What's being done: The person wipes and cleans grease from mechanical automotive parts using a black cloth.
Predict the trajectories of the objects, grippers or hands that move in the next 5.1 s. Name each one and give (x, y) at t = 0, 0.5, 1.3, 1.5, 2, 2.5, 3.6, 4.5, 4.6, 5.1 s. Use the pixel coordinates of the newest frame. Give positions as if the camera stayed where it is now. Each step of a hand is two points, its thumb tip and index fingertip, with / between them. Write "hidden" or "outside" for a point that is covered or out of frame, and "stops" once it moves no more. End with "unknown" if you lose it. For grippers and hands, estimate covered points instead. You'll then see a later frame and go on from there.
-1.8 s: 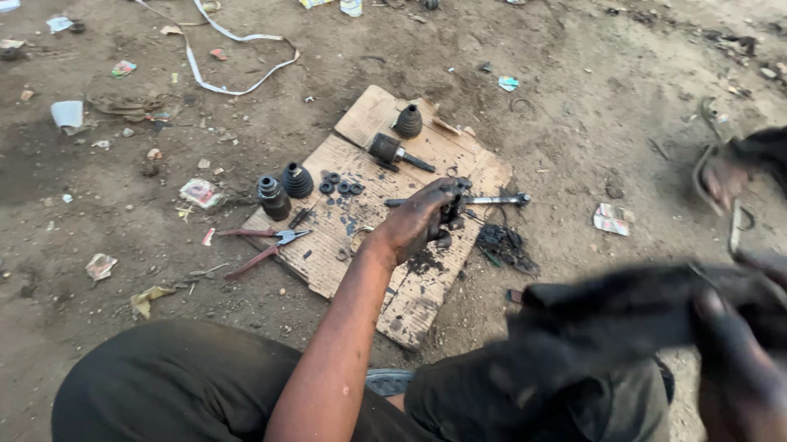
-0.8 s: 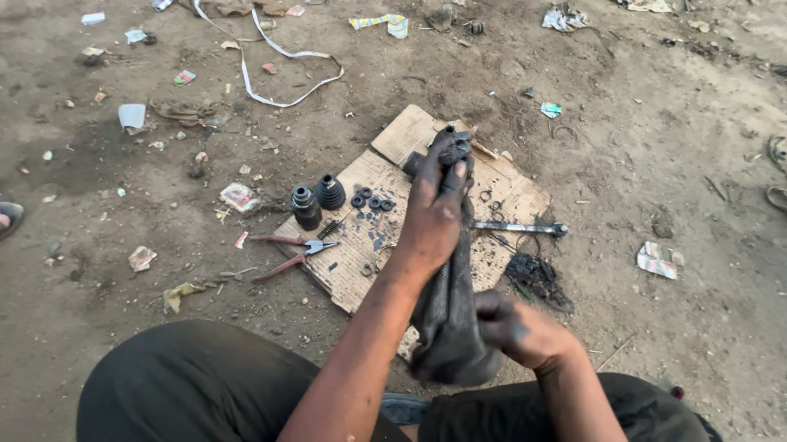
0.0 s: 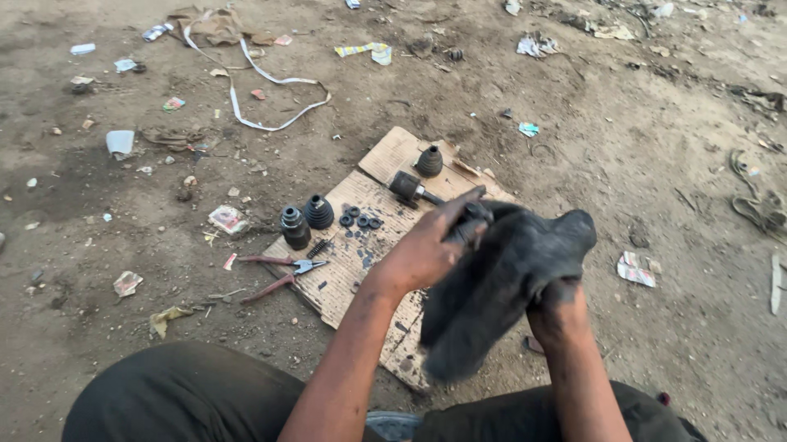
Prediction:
black cloth rag: (498, 276) (499, 270) (512, 270) (502, 270) (512, 268) (509, 278) (497, 271) (497, 284) (507, 283) (517, 285)
metal tripod spider joint: (472, 221) (481, 228) (496, 240) (494, 236) (508, 236) (513, 238) (492, 223) (501, 236) (513, 240) (512, 240)
left hand: (475, 233)/(476, 195) (476, 269)/(497, 210) (500, 246)/(492, 235) (493, 247)/(482, 236) (498, 235)/(493, 237) (515, 257)/(504, 232) (501, 243)/(485, 211) (524, 261)/(512, 250) (523, 260)/(509, 255) (527, 263)/(512, 229)
right hand: (542, 258)/(538, 236) (507, 258)/(503, 236) (519, 254)/(510, 239) (513, 253)/(509, 236) (516, 248)/(508, 242) (535, 238)/(513, 226) (503, 264)/(492, 243) (508, 281)/(500, 267) (510, 273)/(516, 252) (513, 272)/(508, 252)

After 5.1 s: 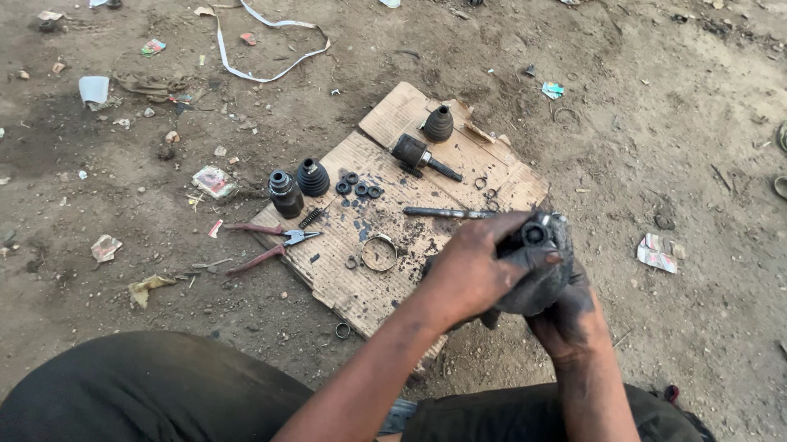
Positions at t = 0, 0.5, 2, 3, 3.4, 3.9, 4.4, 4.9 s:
black cloth rag: (536, 282) (532, 285) (499, 257) (464, 309) (523, 260) (517, 258) (610, 243) (503, 250)
metal tripod spider joint: (536, 233) (540, 234) (444, 195) (488, 202) (515, 207) (482, 205) (461, 197) (486, 199)
left hand: (553, 262)/(536, 220) (568, 262)/(538, 220) (423, 174)/(468, 176) (485, 197)/(494, 198) (512, 211)/(520, 208) (466, 184)/(502, 194) (437, 183)/(487, 179) (479, 192)/(487, 192)
right hand: (533, 268)/(530, 244) (535, 259)/(542, 227) (532, 223)/(486, 214) (484, 268)/(481, 247) (531, 237)/(521, 224) (586, 257)/(533, 207) (569, 288)/(536, 207) (518, 258)/(516, 225)

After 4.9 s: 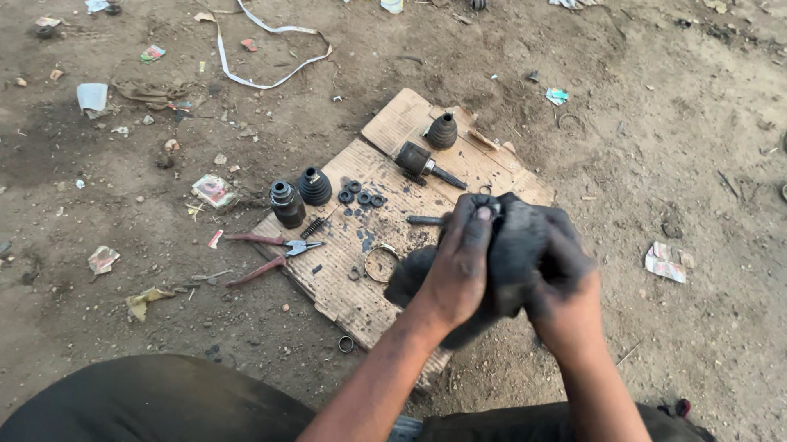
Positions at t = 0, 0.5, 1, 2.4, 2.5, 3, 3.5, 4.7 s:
black cloth rag: (507, 260) (504, 251) (507, 267) (519, 263) (521, 266) (527, 247) (517, 255) (515, 303)
metal tripod spider joint: (489, 210) (486, 215) (498, 219) (505, 228) (511, 223) (450, 185) (427, 181) (407, 179)
left hand: (483, 204)/(490, 202) (493, 219)/(479, 218) (500, 238)/(486, 229) (508, 237)/(492, 226) (513, 232)/(499, 219) (451, 190)/(463, 186) (423, 186)/(432, 181) (408, 174)/(409, 176)
right hand: (522, 269)/(519, 234) (512, 246)/(515, 217) (522, 240)/(520, 228) (534, 225)/(518, 223) (550, 219)/(525, 214) (593, 230)/(547, 206) (540, 238)/(504, 209) (555, 274)/(544, 252)

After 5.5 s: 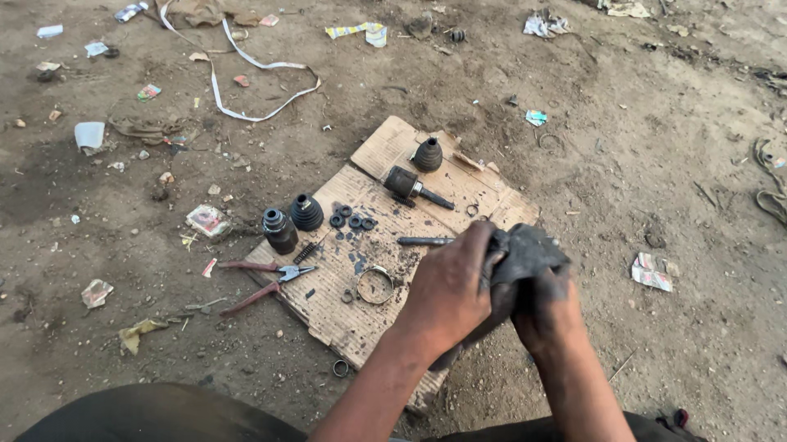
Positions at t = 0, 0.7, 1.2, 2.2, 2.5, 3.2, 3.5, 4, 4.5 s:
black cloth rag: (519, 264) (503, 263) (496, 321) (501, 292) (496, 302) (510, 299) (508, 265) (516, 269) (514, 278)
metal tripod spider joint: (498, 242) (461, 241) (506, 254) (486, 235) (492, 239) (499, 242) (482, 244) (489, 241) (492, 251)
left hand: (486, 273)/(486, 238) (460, 245)/(454, 244) (489, 264)/(488, 237) (482, 236)/(454, 211) (485, 235)/(468, 215) (498, 236)/(489, 238) (486, 259)/(467, 255) (495, 247)/(476, 256) (494, 265)/(474, 260)
right hand: (523, 258)/(520, 237) (494, 271)/(486, 246) (540, 247)/(513, 243) (504, 269)/(511, 241) (542, 260)/(516, 238) (528, 247)/(519, 228) (511, 263)/(504, 247) (514, 261)/(514, 242) (518, 270)/(512, 244)

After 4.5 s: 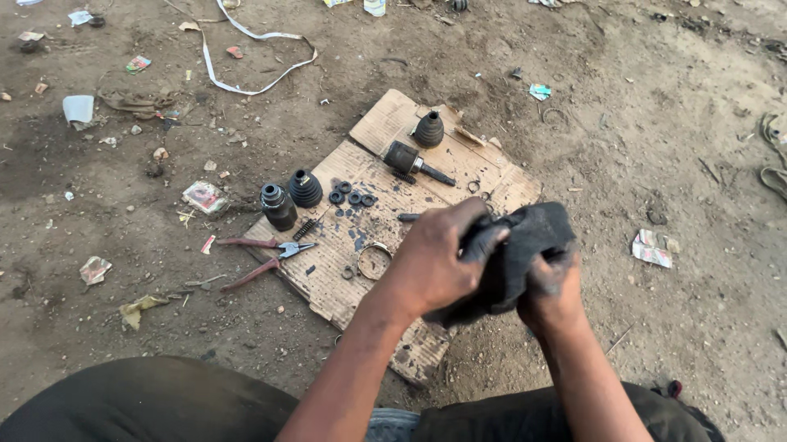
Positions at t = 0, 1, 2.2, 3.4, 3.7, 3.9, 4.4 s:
black cloth rag: (519, 255) (543, 238) (434, 309) (430, 316) (415, 318) (406, 326) (440, 267)
metal tripod spider joint: (497, 228) hidden (456, 174) (441, 192) (366, 153) (367, 160) (412, 176)
left hand: (499, 242)/(478, 238) (529, 238)/(509, 244) (454, 203)/(432, 168) (439, 187)/(433, 191) (362, 144)/(359, 164) (363, 146)/(361, 168) (406, 162)/(398, 170)
right hand: (523, 247)/(518, 221) (549, 215)/(532, 212) (470, 272)/(433, 234) (488, 238)/(417, 264) (422, 292)/(399, 291) (416, 293)/(394, 286) (468, 233)/(449, 217)

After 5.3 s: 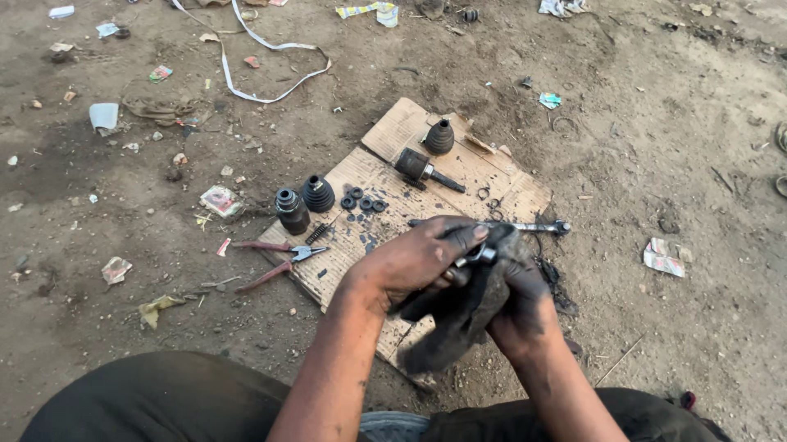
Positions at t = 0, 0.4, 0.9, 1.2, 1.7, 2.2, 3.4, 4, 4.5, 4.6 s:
black cloth rag: (470, 301) (489, 291) (485, 297) (508, 265) (504, 296) (509, 265) (510, 289) (514, 277) (500, 256) (495, 261)
metal tripod spider joint: (475, 255) (480, 262) (485, 254) (473, 249) (494, 243) hidden (505, 246) (491, 223) (455, 185) (450, 182)
left hand: (479, 231)/(477, 239) (493, 236)/(493, 239) (502, 265)/(479, 229) (479, 272)/(468, 241) (480, 266)/(490, 227) (463, 277)/(473, 250) (477, 273)/(493, 242) (502, 238)/(494, 230) (463, 189)/(460, 183) (460, 188)/(453, 180)
right hand: (498, 255)/(480, 239) (509, 265)/(503, 242) (522, 262)/(510, 231) (512, 274)/(501, 247) (523, 255)/(515, 230) (510, 258)/(502, 250) (527, 215)/(508, 224) (545, 243)/(540, 205) (539, 232)/(510, 211) (521, 228)/(484, 218)

